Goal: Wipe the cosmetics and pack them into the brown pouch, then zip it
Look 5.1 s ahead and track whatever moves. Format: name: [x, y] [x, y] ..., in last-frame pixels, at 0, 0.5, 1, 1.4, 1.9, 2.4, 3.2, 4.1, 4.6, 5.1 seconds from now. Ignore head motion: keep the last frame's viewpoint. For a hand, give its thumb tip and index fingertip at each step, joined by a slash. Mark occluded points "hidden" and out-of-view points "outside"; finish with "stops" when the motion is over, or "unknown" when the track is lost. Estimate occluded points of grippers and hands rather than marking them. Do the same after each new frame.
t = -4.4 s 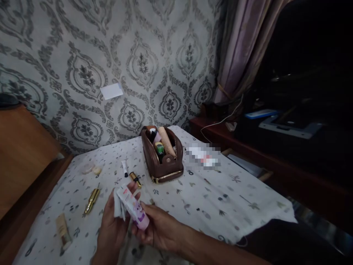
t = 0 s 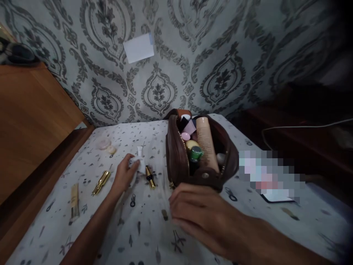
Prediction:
white wipe: [138, 166] [131, 167] [154, 243] [180, 243] [164, 224] [160, 226] [150, 229] [130, 209] [161, 207] [198, 205]
small white tube with black cap: [140, 153] [136, 153] [168, 214] [211, 205] [205, 131] [193, 133] [199, 147] stops
gold and dark dropper bottle: [149, 176] [149, 176] [149, 176] [149, 176] [149, 176] [149, 176] [149, 176] [148, 196] [169, 201] [243, 162]
left hand: [141, 161]/[138, 162] [137, 161]/[135, 164] [160, 249]/[159, 229] [185, 241]/[178, 221] [172, 220]/[167, 209] [168, 220]/[166, 208] [160, 220]/[161, 212] [134, 181]/[135, 187] unknown
right hand: [172, 216]/[174, 228] [155, 222]/[153, 224] [177, 229]/[173, 221] [215, 227]/[205, 215] [207, 141]/[206, 133] [199, 142]/[200, 137] [169, 191]/[167, 195] [147, 202]/[142, 197] [190, 218]/[181, 201] [259, 161]/[257, 154]

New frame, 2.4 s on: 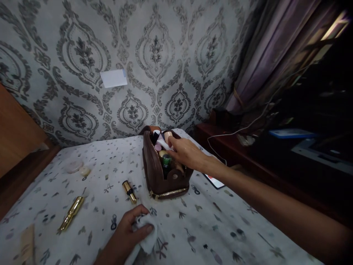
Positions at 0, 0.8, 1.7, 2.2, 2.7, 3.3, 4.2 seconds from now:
white wipe: [145, 234] [135, 239] [113, 226] [144, 213] [172, 201] [173, 199] [129, 209]
small white tube with black cap: [163, 144] [169, 154] stops
gold and dark dropper bottle: [130, 191] [130, 191] [130, 209] [150, 203] [194, 160] [174, 176] hidden
left hand: [151, 224]/[148, 216] [144, 225]/[144, 219] [116, 195]/[116, 203] unknown
right hand: [168, 150]/[168, 146] [150, 192]/[148, 197] [130, 212]/[125, 209] [167, 210]/[159, 196] [200, 157]/[198, 152] [175, 170]/[176, 175] [172, 204]/[166, 197]

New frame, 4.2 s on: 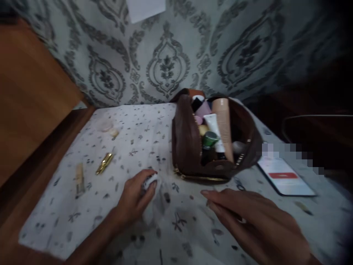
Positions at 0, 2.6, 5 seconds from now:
shiny gold cosmetic tube: [104, 163] [175, 181] hidden
right hand: [211, 205]/[204, 195] [226, 200]/[231, 193] [200, 105]/[194, 107]

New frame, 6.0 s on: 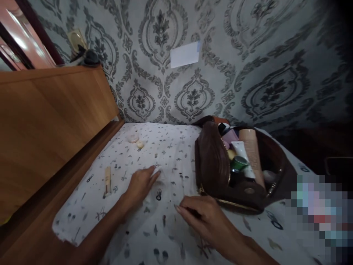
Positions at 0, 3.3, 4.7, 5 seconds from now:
white wipe: [156, 171] hidden [202, 165] [202, 165]
round pale pink compact: [132, 138] [224, 149] [213, 144] [216, 146]
right hand: [176, 205]/[187, 224] outside/[337, 142] [244, 155]/[246, 129] [246, 155]/[248, 131]

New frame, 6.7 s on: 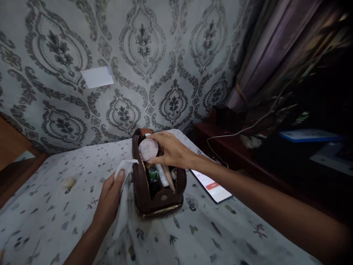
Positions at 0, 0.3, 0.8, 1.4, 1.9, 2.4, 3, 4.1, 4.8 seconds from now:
white wipe: [124, 188] [127, 186] [131, 189] [133, 190] [134, 191] [134, 191] [65, 250] outside [99, 233]
round pale pink compact: [148, 149] [145, 153] [144, 157] [146, 157] hidden hidden hidden hidden hidden
slim beige tube: outside outside outside outside outside outside outside [115, 234] [129, 210]
left hand: [127, 171]/[130, 170] [129, 170]/[131, 165] [130, 168]/[131, 160] [130, 170]/[132, 159] [132, 170]/[134, 158] [133, 172]/[135, 159] [60, 239]/[78, 220] outside/[98, 256] [114, 177]/[123, 171]
right hand: [149, 162]/[144, 140] [145, 164]/[141, 144] [145, 169]/[141, 157] [146, 166]/[145, 168] [149, 159]/[144, 167] [171, 149]/[161, 147] outside [116, 242]/[119, 251] [142, 253]/[134, 250]

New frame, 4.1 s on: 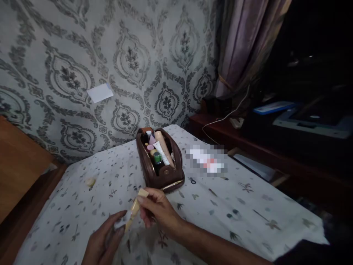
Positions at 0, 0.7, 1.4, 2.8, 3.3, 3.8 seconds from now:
white wipe: [120, 224] [126, 191] [135, 138] hidden [138, 206] [140, 197]
slim beige tube: [135, 208] [143, 185] [152, 139] [152, 145] stops
small yellowish jar: [91, 182] [91, 182] [91, 182] hidden hidden [135, 212]
left hand: [126, 226]/[126, 215] [129, 156]/[134, 156] [136, 126]/[137, 127] [93, 179]/[92, 177] [133, 205]/[134, 195] [131, 196]/[139, 196]
right hand: [137, 195]/[140, 207] [154, 197]/[149, 197] [159, 145]/[154, 145] [138, 199]/[134, 205] [136, 198]/[132, 204] [142, 200]/[141, 200]

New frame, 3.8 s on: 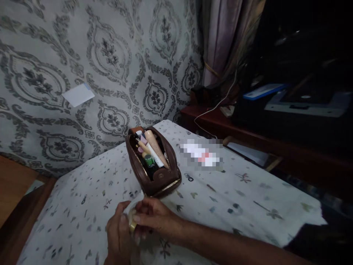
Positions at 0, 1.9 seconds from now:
white wipe: [134, 209] [125, 234]
left hand: [123, 210]/[133, 207] [120, 217]/[117, 193]

